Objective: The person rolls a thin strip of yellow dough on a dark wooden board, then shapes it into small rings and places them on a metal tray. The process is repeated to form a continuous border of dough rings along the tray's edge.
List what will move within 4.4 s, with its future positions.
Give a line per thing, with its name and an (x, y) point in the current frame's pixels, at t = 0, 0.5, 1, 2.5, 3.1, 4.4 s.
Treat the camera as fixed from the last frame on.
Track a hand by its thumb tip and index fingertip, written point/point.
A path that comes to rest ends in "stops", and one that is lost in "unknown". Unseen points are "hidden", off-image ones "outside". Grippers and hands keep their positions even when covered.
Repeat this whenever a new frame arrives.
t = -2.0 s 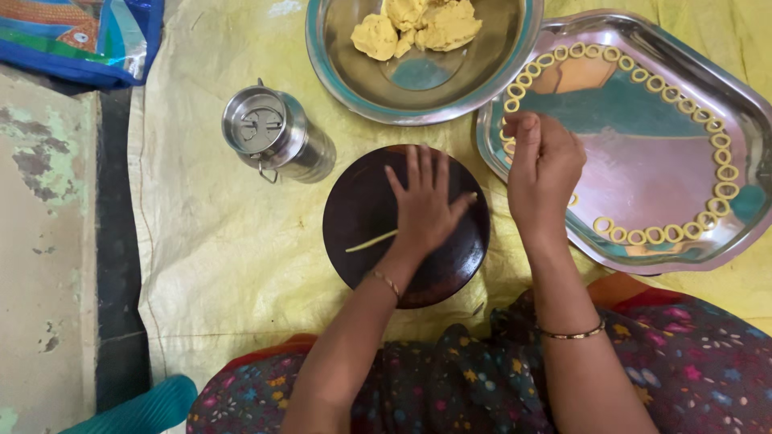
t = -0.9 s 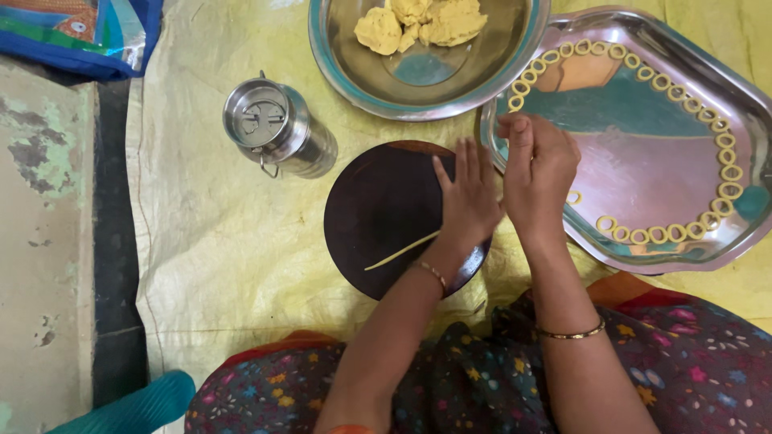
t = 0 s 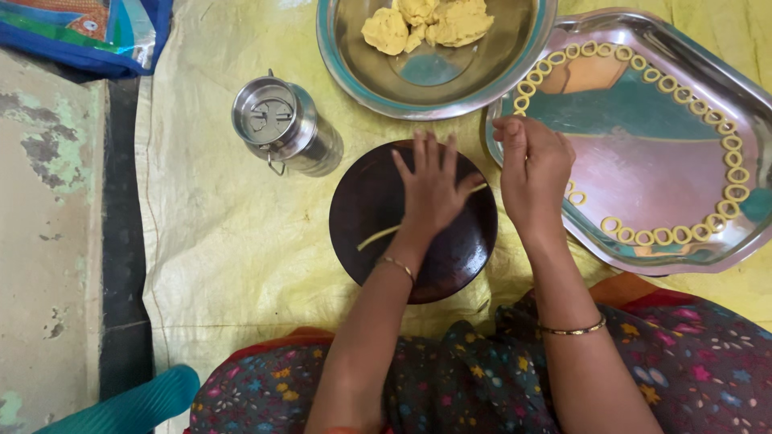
thin yellow dough strip: (421, 218) (434, 242) (424, 223) (418, 219) (421, 236) (423, 240)
left hand: (481, 176)/(449, 134) (508, 256)/(490, 200) (473, 197)/(445, 153) (416, 209)/(393, 164) (425, 245)/(402, 193) (427, 258)/(413, 206)
right hand: (510, 120)/(498, 125) (508, 123)/(496, 124) (506, 125)/(494, 127) (492, 136)/(487, 136) (489, 138)/(484, 137) (477, 141)/(475, 140)

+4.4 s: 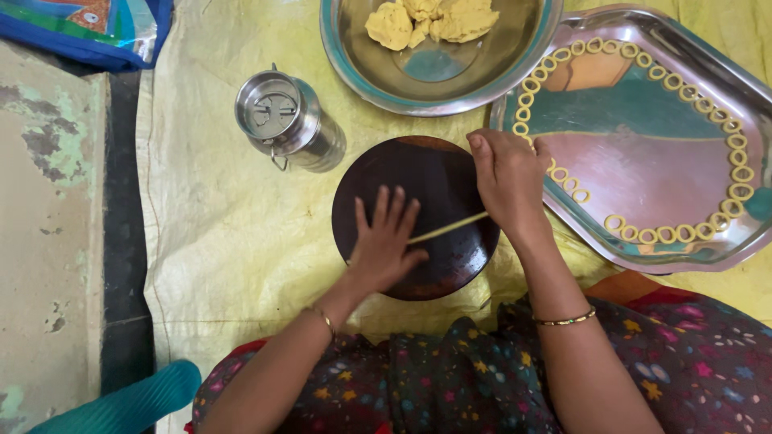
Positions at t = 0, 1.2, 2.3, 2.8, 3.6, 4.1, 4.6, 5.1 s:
thin yellow dough strip: (422, 237) (418, 223) (415, 218) (419, 218) (421, 213) (433, 231) (428, 221) (424, 213)
left hand: (426, 255)/(412, 203) (410, 213)/(386, 169) (463, 183)/(436, 138) (472, 186)/(446, 140) (486, 172)/(467, 129) (531, 222)/(521, 171) (499, 201)/(480, 154) (482, 176)/(456, 134)

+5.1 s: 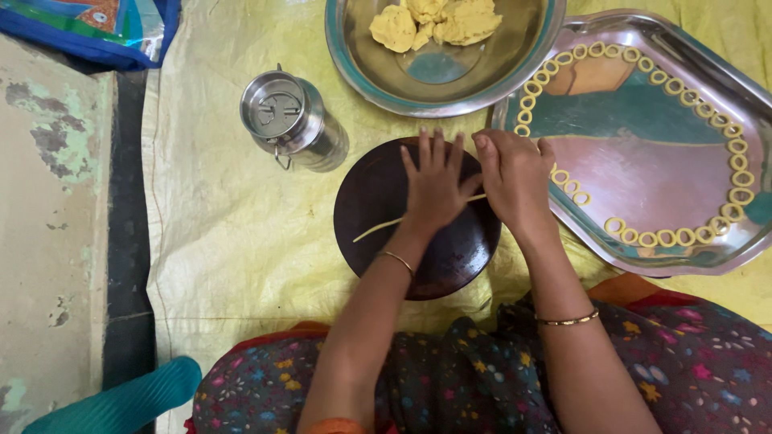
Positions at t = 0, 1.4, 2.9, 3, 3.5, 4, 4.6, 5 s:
thin yellow dough strip: (426, 213) (432, 235) (428, 201) (431, 209) (428, 201) (436, 211) (432, 191) (435, 224)
left hand: (484, 178)/(460, 135) (427, 246)/(410, 195) (452, 184)/(429, 138) (460, 203)/(438, 155) (447, 180)/(421, 137) (435, 233)/(412, 185) (420, 194)/(393, 148) (477, 240)/(457, 184)
right hand: (482, 138)/(481, 135) (475, 137)/(475, 138) (474, 138)/(475, 137) (476, 137)/(476, 136) (476, 138)/(474, 137) (477, 137)/(477, 137) (478, 136)/(478, 137) (523, 115)/(508, 114)

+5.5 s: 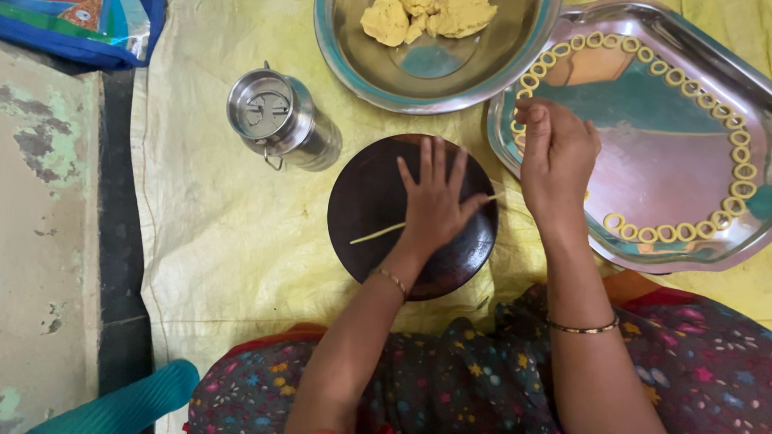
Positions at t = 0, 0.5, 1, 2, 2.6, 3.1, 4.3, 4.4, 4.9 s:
thin yellow dough strip: (428, 217) (427, 214) (432, 230) (448, 224) (428, 223) (424, 225) (422, 210) (415, 200) (420, 237)
left hand: (486, 197)/(459, 149) (502, 184)/(475, 135) (505, 247)/(488, 189) (386, 242)/(384, 231) (364, 246)/(361, 239) (403, 237)/(369, 193) (394, 205)/(362, 165) (386, 191)/(354, 152) (433, 265)/(409, 209)
right hand: (537, 105)/(520, 105) (530, 109)/(513, 110) (524, 109)/(507, 112) (506, 121)/(498, 120) (495, 128)/(492, 130) stops

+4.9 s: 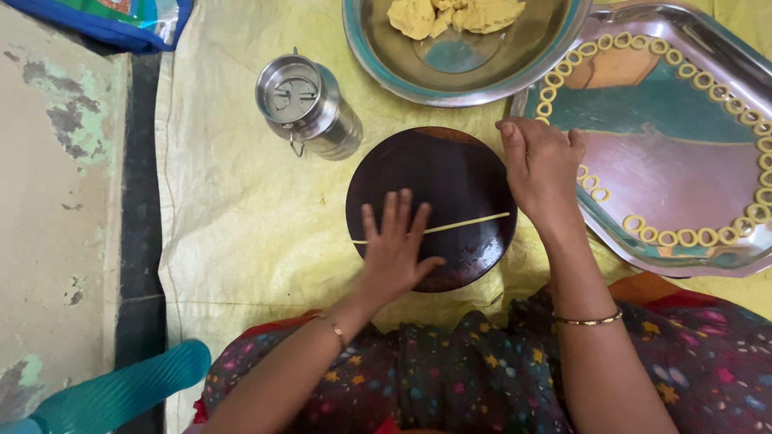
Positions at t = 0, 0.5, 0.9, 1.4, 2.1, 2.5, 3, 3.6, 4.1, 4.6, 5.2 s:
thin yellow dough strip: (431, 230) (424, 202) (430, 234) (433, 231) (432, 234) (431, 225) (434, 220) (434, 223) (427, 208) (431, 210) (436, 229)
left hand: (443, 258)/(421, 202) (444, 186)/(416, 140) (413, 264)/(363, 222) (406, 273)/(363, 235) (413, 285)/(370, 239) (429, 236)/(388, 192) (465, 226)/(439, 175) (468, 235)/(449, 182) (483, 189)/(458, 142) (488, 190)/(464, 142) (527, 223)/(512, 172)

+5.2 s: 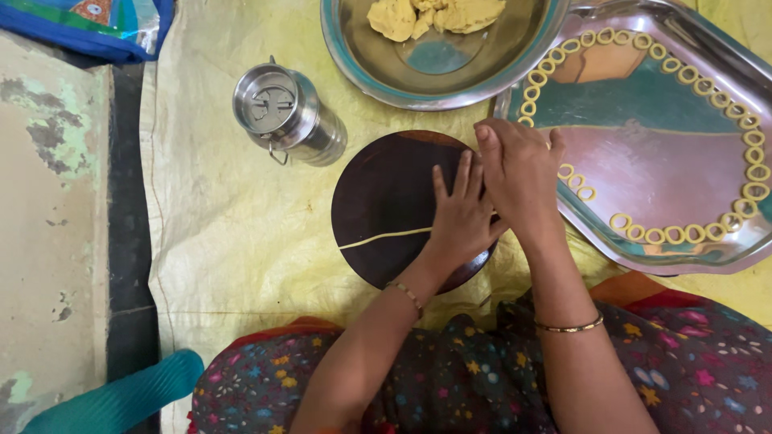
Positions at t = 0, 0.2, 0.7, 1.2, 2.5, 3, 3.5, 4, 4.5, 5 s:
thin yellow dough strip: (422, 230) (417, 222) (426, 234) (423, 226) (419, 215) (417, 215) (420, 233) (420, 225) (416, 210) (426, 233)
left hand: (513, 221)/(497, 170) (503, 175)/(491, 129) (540, 217)/(535, 164) (535, 198)/(530, 148) (505, 177)/(490, 125) (500, 178)/(483, 129) (499, 238)/(486, 183) (480, 216)/(461, 163) (473, 173)/(449, 128) (491, 242)/(472, 184)

